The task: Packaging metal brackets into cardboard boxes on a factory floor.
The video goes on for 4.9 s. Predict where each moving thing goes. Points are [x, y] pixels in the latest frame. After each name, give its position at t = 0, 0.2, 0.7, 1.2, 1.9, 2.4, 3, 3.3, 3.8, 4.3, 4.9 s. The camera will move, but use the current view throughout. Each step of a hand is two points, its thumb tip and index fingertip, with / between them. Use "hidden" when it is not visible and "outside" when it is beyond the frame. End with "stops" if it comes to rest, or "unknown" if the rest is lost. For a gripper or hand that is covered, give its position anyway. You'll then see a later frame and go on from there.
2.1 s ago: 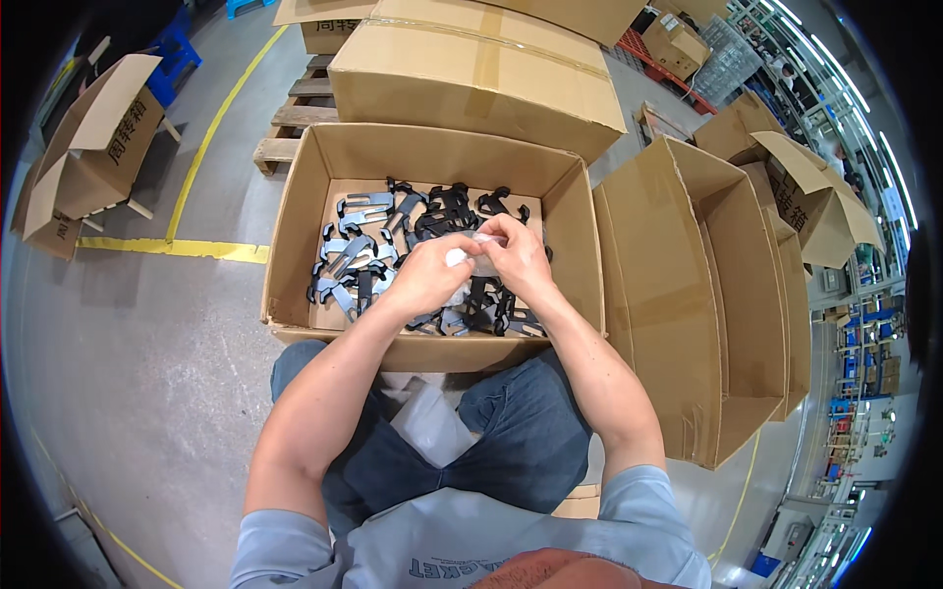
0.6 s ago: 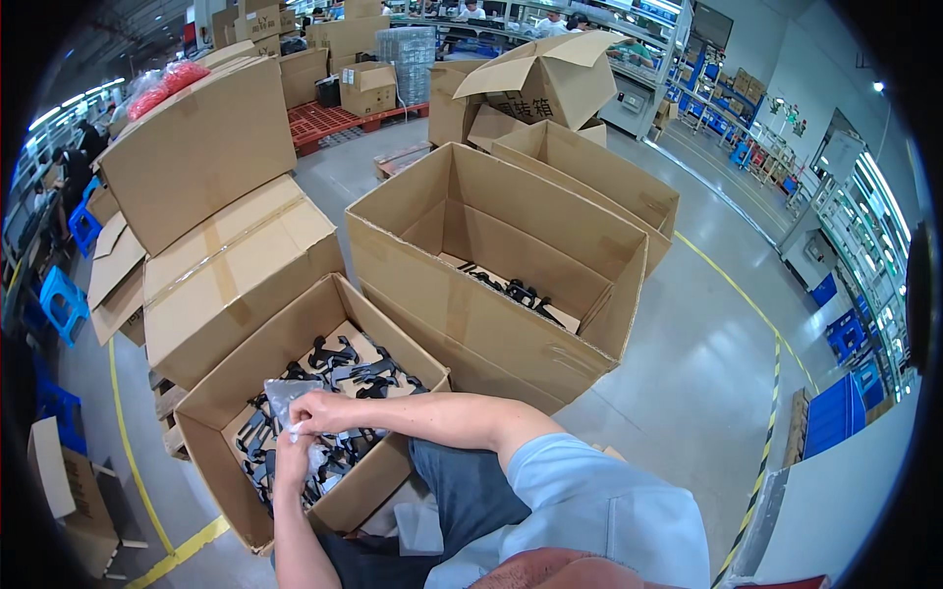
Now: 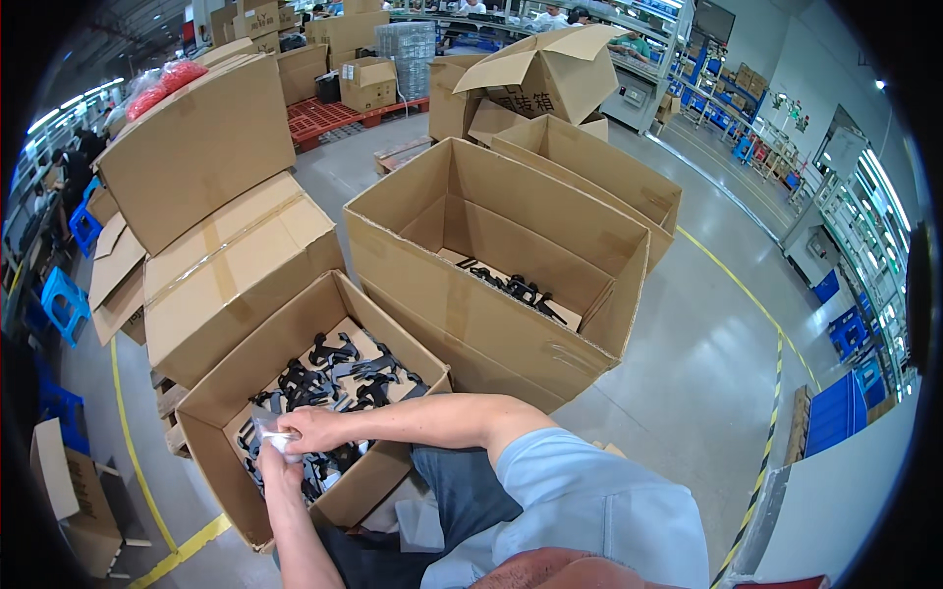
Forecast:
crumpled wad of plastic bags: [276, 436] [270, 437] [283, 420] [285, 414] [288, 392] [285, 408] [286, 418] [303, 415] [301, 423] [346, 370] hidden
left hand: [272, 429]/[278, 420] [268, 431]/[272, 419] [288, 430]/[281, 410] [284, 428]/[288, 414] [282, 412]/[293, 395] [291, 428]/[292, 415] [269, 417]/[267, 404] [291, 410]/[299, 397] [297, 419]/[289, 400] [297, 415]/[303, 389] [302, 427]/[303, 418]
right hand: [292, 448]/[294, 439] [289, 446]/[290, 435] [295, 414]/[298, 416] [299, 448]/[298, 444] [300, 415]/[297, 407] [297, 428]/[295, 425] [299, 402]/[294, 402] [303, 407]/[299, 403] [304, 425]/[284, 399] [366, 364]/[341, 342] [596, 157]/[590, 151]

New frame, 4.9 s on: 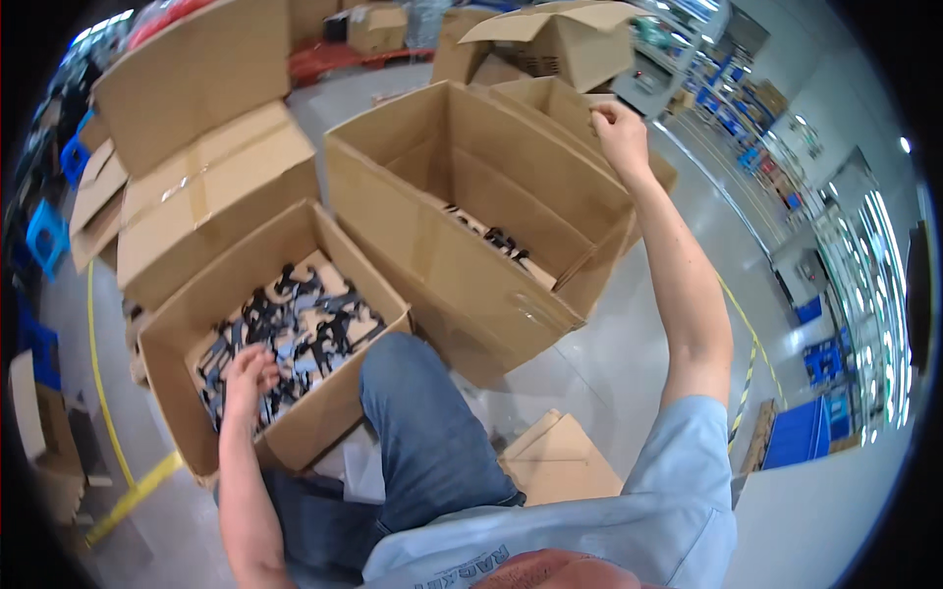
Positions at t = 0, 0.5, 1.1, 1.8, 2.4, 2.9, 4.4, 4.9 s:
cardboard sheet with black metal brackets: [287, 342] [287, 342] [287, 359] [299, 355] [293, 358] [294, 358] [294, 308] [340, 191]
left hand: [258, 354]/[261, 346] [211, 412]/[209, 411] [226, 418]/[226, 423] [231, 421]/[238, 421] [228, 421]/[236, 421] [227, 424]/[226, 425] [200, 398]/[203, 398] [139, 268]/[150, 268]
right hand: [599, 119]/[595, 113] [346, 288]/[354, 288] [367, 309]/[376, 291] [379, 302]/[391, 303] [380, 296]/[386, 299] [377, 296]/[382, 298] [392, 292]/[390, 299] [481, 227]/[474, 238]

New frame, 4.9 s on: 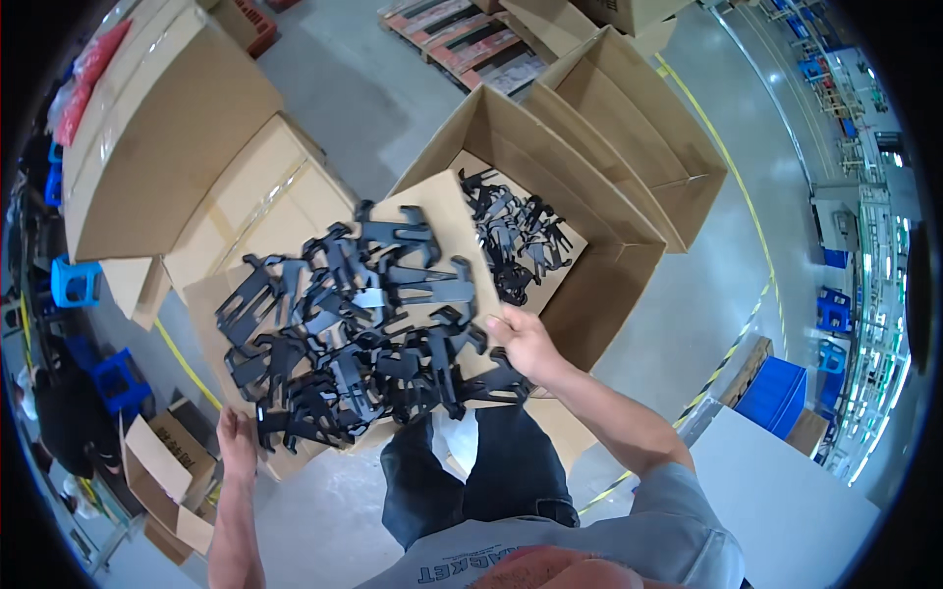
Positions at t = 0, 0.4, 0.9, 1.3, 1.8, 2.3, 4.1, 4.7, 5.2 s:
cardboard sheet with black metal brackets: [358, 327] [361, 343] [403, 275] [415, 261] [426, 263] [429, 265] [460, 219] hidden hidden
left hand: [241, 419]/[247, 413] [216, 353]/[226, 342] [273, 248]/[284, 237] [301, 249]/[310, 237] [324, 235]/[326, 230] [338, 247]/[337, 221] [360, 403]/[362, 394] [392, 401]/[384, 388] [376, 404]/[370, 401]
right hand: [487, 324]/[482, 331] [510, 402]/[499, 402] [495, 356]/[485, 354] [490, 335]/[482, 335] [496, 332]/[491, 333] [500, 327]/[501, 327] [409, 252]/[409, 247] [349, 212]/[353, 195] [376, 347]/[378, 335]

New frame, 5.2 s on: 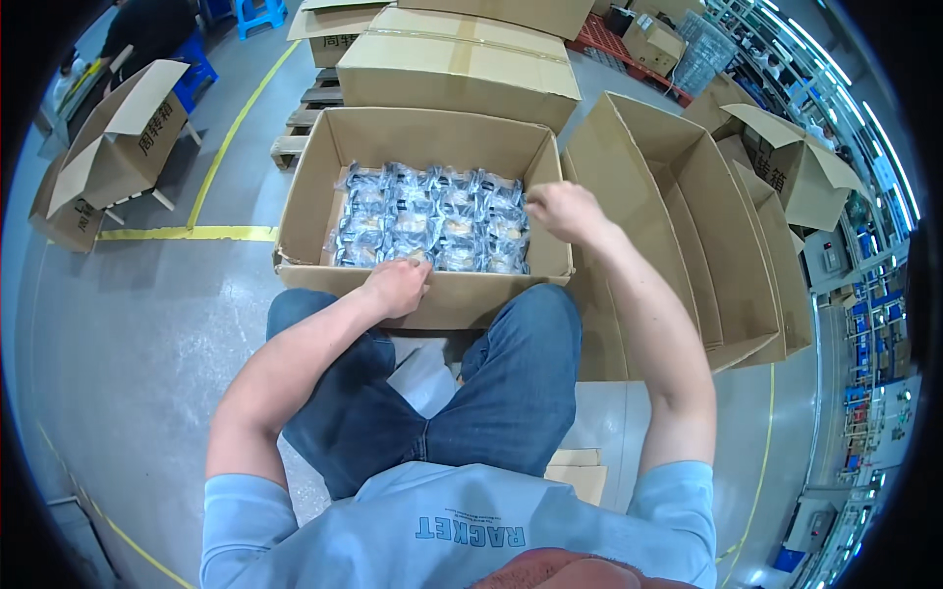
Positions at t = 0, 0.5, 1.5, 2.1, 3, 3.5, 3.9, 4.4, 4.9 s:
clear plastic bag: [505, 234] [509, 247] [515, 244] [507, 250] [509, 228] [465, 212] [449, 202] [451, 212] [452, 215]
clear plastic bag: [505, 259] [505, 259] [505, 259] [505, 259] [505, 259] [505, 259] [505, 259] [506, 285] [503, 281]
black metal bracket: [505, 236] [507, 254] [504, 246] [506, 243] [509, 238] [495, 223] [480, 208] stops
black metal bracket: [505, 261] [505, 261] [505, 261] [505, 261] [505, 261] [505, 261] [505, 261] [508, 289] [504, 283]
left hand: [423, 281]/[419, 273] [461, 285]/[461, 276] [480, 297]/[484, 280] [479, 325]/[481, 310] [468, 274]/[470, 269] [444, 211]/[446, 197] [420, 203]/[432, 197] [417, 213]/[430, 207] [418, 216]/[429, 208]
right hand: [535, 206]/[540, 205] [523, 255]/[528, 261] [539, 234]/[543, 239] [491, 239]/[493, 239] [516, 215]/[520, 221] [466, 197]/[468, 204] [511, 240]/[515, 246] [535, 284]/[537, 287] [523, 272]/[525, 277]

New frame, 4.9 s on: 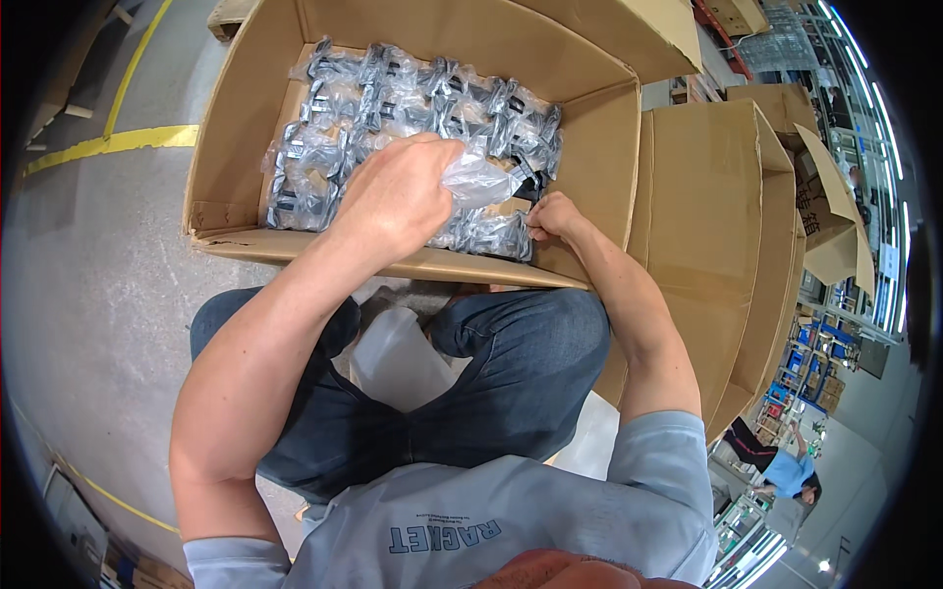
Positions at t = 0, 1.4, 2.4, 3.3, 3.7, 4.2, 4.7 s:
clear plastic bag: [504, 233] [513, 232] [511, 238] [508, 236] [508, 234] [545, 237] [566, 217]
left hand: [426, 183]/[443, 164] [433, 196]/[445, 183] [433, 192]/[447, 183] [437, 192]/[456, 169] [439, 185]/[447, 180] [427, 191]/[441, 177] [447, 185]/[456, 176]
right hand: [528, 220]/[529, 226] [549, 242]/[555, 245] [522, 218]/[527, 214] [505, 209]/[502, 207] [521, 214]/[524, 214] [572, 230]/[573, 232] [610, 212]/[611, 214]

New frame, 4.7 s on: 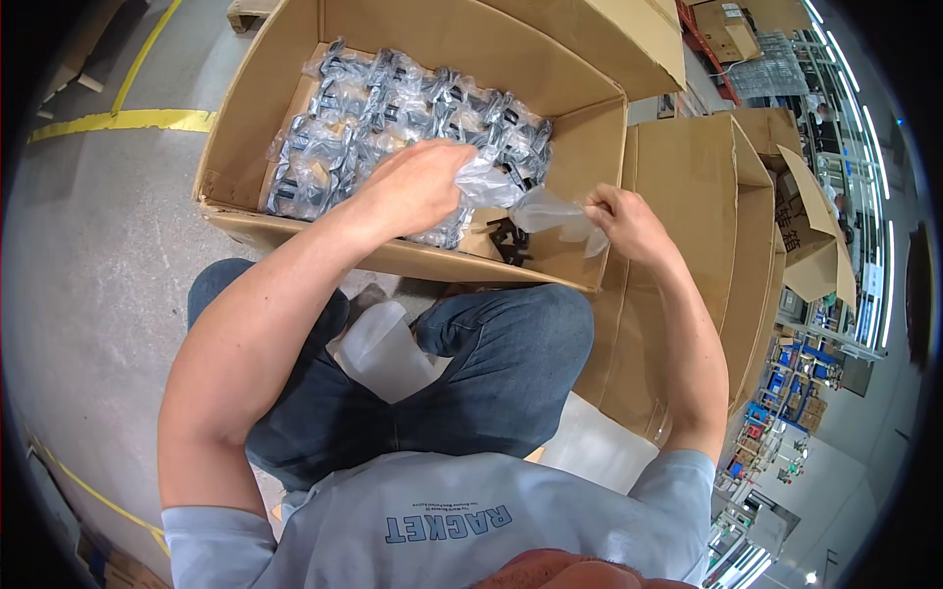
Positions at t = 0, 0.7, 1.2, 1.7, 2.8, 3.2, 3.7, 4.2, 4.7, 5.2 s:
clear plastic bag: [485, 181] [415, 112] [403, 123] [415, 117] [416, 116] [422, 112] [428, 113] [428, 117] [441, 131] [462, 131]
clear plastic bag: [554, 216] [410, 141] hidden hidden hidden hidden hidden hidden hidden hidden
clear plastic bag: hidden [459, 176] [455, 177] [492, 198] [481, 199] [451, 185] [451, 184] [481, 193] [509, 203] [463, 184]
black metal bracket: hidden [465, 178] [457, 176] [497, 189] [490, 203] [469, 190] [444, 176] [462, 177] stops
left hand: [446, 177]/[454, 171] [403, 100]/[406, 103] [372, 137]/[372, 134] [377, 124]/[389, 117] [373, 124]/[383, 119] [383, 120]/[394, 114] [386, 123]/[395, 117] [381, 129]/[392, 125] [393, 139]/[407, 134] [456, 148]/[470, 131]
right hand: [595, 214]/[597, 217] [482, 179]/[491, 188] [484, 173]/[486, 187] [487, 217]/[484, 213] [484, 184]/[490, 187] [441, 153]/[448, 153] [467, 164]/[475, 164] [506, 177]/[508, 181] [546, 182]/[542, 189] [471, 120]/[461, 120]

